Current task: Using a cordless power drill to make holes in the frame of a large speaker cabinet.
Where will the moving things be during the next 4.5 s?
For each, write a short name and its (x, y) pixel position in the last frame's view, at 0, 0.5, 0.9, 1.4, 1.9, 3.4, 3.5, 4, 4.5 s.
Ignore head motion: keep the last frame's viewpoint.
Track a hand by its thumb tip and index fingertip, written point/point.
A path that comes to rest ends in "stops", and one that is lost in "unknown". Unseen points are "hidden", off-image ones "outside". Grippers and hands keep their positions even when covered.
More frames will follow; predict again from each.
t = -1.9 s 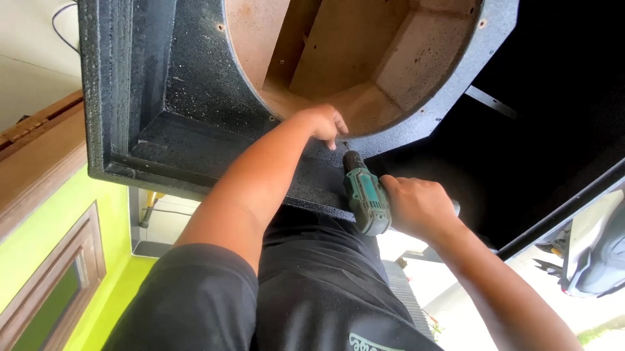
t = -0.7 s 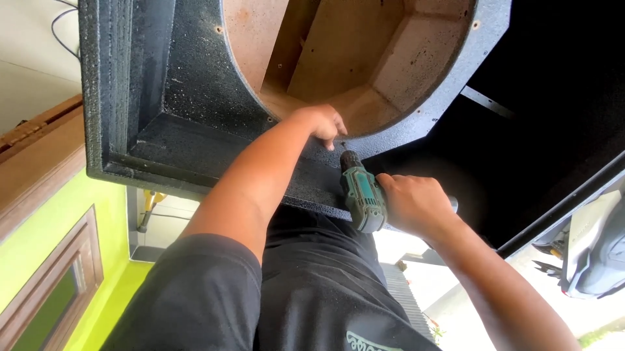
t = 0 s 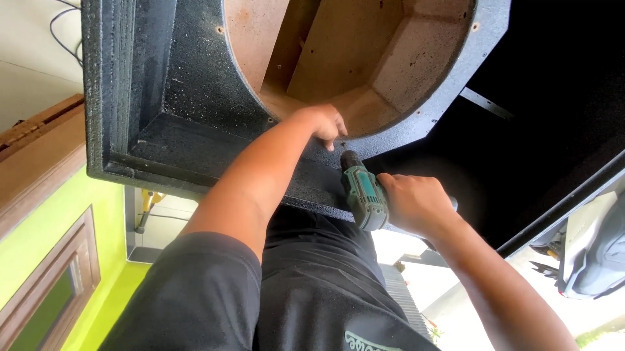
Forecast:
teal cordless drill: (364, 195) (366, 197) (367, 197) (360, 194) (367, 188) (351, 204) stops
left hand: (330, 152)/(343, 137) (331, 152)/(343, 139) (330, 151)/(344, 137) (318, 142)/(325, 139) (324, 126)/(333, 125) (317, 138)/(316, 139) (315, 137)/(315, 138) (306, 136)/(294, 139) (297, 128)/(292, 137)
right hand: (389, 205)/(384, 190) (395, 197)/(387, 181) (395, 201)/(390, 185) (381, 196)/(390, 194) (368, 227)/(390, 188) (361, 244)/(369, 206) (359, 242)/(369, 204) (356, 238)/(366, 202) (353, 243)/(364, 203)

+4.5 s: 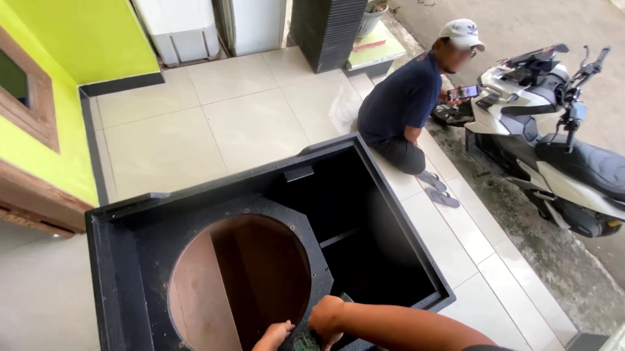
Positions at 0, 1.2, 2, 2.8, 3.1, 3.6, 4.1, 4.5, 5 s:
left hand: (288, 322)/(294, 331) (297, 311)/(298, 318) (312, 315)/(300, 315) (317, 318)/(303, 314) (310, 309)/(301, 314) (289, 298)/(304, 314) (288, 298)/(305, 312) (286, 296)/(303, 311) (278, 294)/(296, 309)
right hand: outside/(324, 332) (318, 347)/(322, 331) (313, 320)/(329, 326) (316, 318)/(330, 325) (315, 317)/(332, 324) (315, 317)/(335, 325) (315, 313)/(335, 323) (312, 309)/(333, 321) (310, 309)/(332, 317)

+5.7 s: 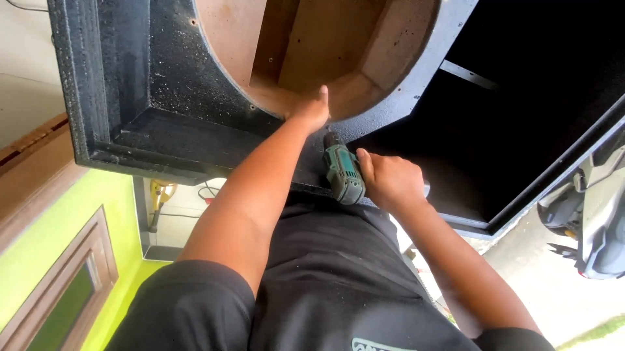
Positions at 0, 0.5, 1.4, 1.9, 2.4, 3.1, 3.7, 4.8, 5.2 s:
teal cordless drill: (344, 172) (343, 169) (324, 138) (326, 141) (325, 143) (321, 142) (320, 143) (436, 213) (489, 293)
left hand: (325, 84)/(326, 121) (341, 110)/(343, 96) (353, 162)/(350, 169) (352, 166)/(349, 173) (347, 163)/(344, 173) (347, 160)/(339, 173) (351, 161)/(341, 172) (307, 123)/(311, 106) (335, 93)/(328, 80)
right hand: (359, 154)/(368, 176) (359, 148)/(368, 170) (352, 137)/(363, 159) (357, 146)/(368, 163) (353, 141)/(364, 158) (346, 134)/(364, 153) (347, 135)/(365, 152) (458, 203)/(424, 230) (486, 301)/(486, 281)

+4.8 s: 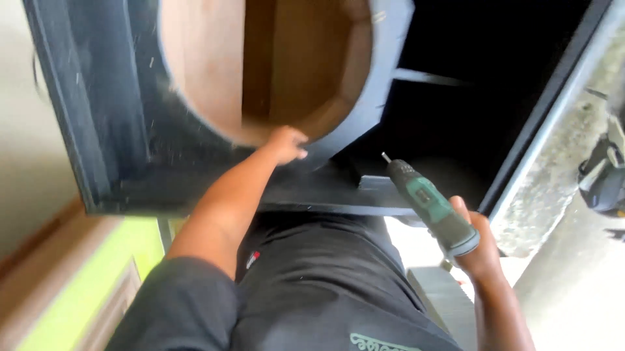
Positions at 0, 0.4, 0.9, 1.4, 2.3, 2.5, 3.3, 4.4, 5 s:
teal cordless drill: (435, 210) (526, 284) (507, 248) (469, 225) (505, 217) (487, 218) (407, 248) (442, 97) (449, 130)
small metal bolt with nut: hidden hidden (565, 95) (565, 95) (565, 95) (537, 119) (423, 218) hidden outside
left hand: (304, 155)/(304, 140) (320, 124)/(312, 115) (407, 15)/(391, 9) outside (489, 146)/(497, 142) (511, 130)/(522, 122) (394, 197)/(390, 193) (142, 329)/(130, 321) (216, 311)/(199, 295)
right hand: (451, 195)/(429, 228) (515, 289)/(509, 268) (481, 251)/(475, 242) (441, 220)/(429, 218) (459, 210)/(458, 200) (440, 217)/(436, 209) (412, 201)/(405, 191) (408, 123)/(452, 103) (401, 140)/(447, 132)

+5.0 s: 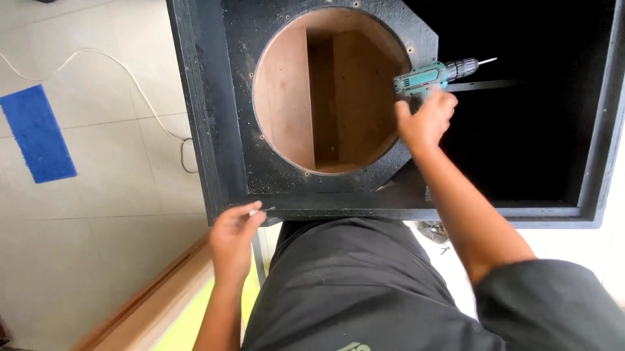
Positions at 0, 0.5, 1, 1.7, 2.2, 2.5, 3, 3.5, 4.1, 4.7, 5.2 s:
teal cordless drill: (428, 80) (452, 106) stops
small metal bolt with nut: (260, 211) (284, 187) (310, 161) (391, 192) (354, 193) (352, 182) (336, 207) (339, 201) (350, 188) (348, 192) (345, 184)
left hand: (263, 212)/(254, 207) (312, 190)/(303, 184) (317, 165)/(313, 153) (348, 185)/(345, 177) (318, 196)/(321, 190) (344, 169)/(351, 164) (339, 196)/(343, 195) (340, 193)/(343, 192) (346, 184)/(350, 184) (348, 188)/(350, 185) (347, 179)/(350, 176)
right hand: (400, 104)/(437, 88) (316, 203)/(304, 193) (313, 168)/(317, 158) (402, 203)/(406, 200) (365, 209)/(368, 207) (354, 193)/(353, 202) (335, 207)/(348, 212) (337, 205)/(348, 208) (348, 191)/(345, 198) (353, 195)/(348, 205) (351, 186)/(346, 195)

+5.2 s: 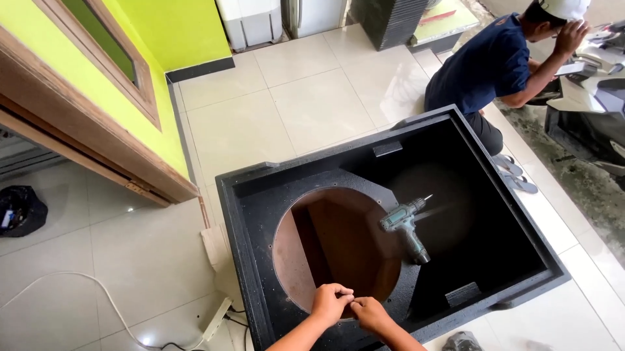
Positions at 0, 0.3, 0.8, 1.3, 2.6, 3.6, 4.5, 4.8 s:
teal cordless drill: (404, 221) (404, 221) (404, 221) (404, 221) (404, 221) (404, 221) (392, 280) (359, 330)
small metal bolt with nut: (352, 300) (354, 287) (368, 283) (369, 290) (355, 316) hidden (349, 318) (349, 318)
left hand: (348, 298)/(350, 295) (351, 285)/(352, 282) (365, 278)/(365, 274) (367, 285)/(367, 282) (354, 308)/(353, 308) (353, 307)/(352, 306) (344, 309)/(339, 304) (345, 308)/(340, 305)
right hand: (354, 305)/(351, 316) (353, 295)/(355, 295) (368, 293)/(371, 289) (371, 302)/(376, 299) (358, 324)/(369, 329) (357, 320)/(358, 312) (425, 293)/(410, 262) (399, 342)/(375, 320)

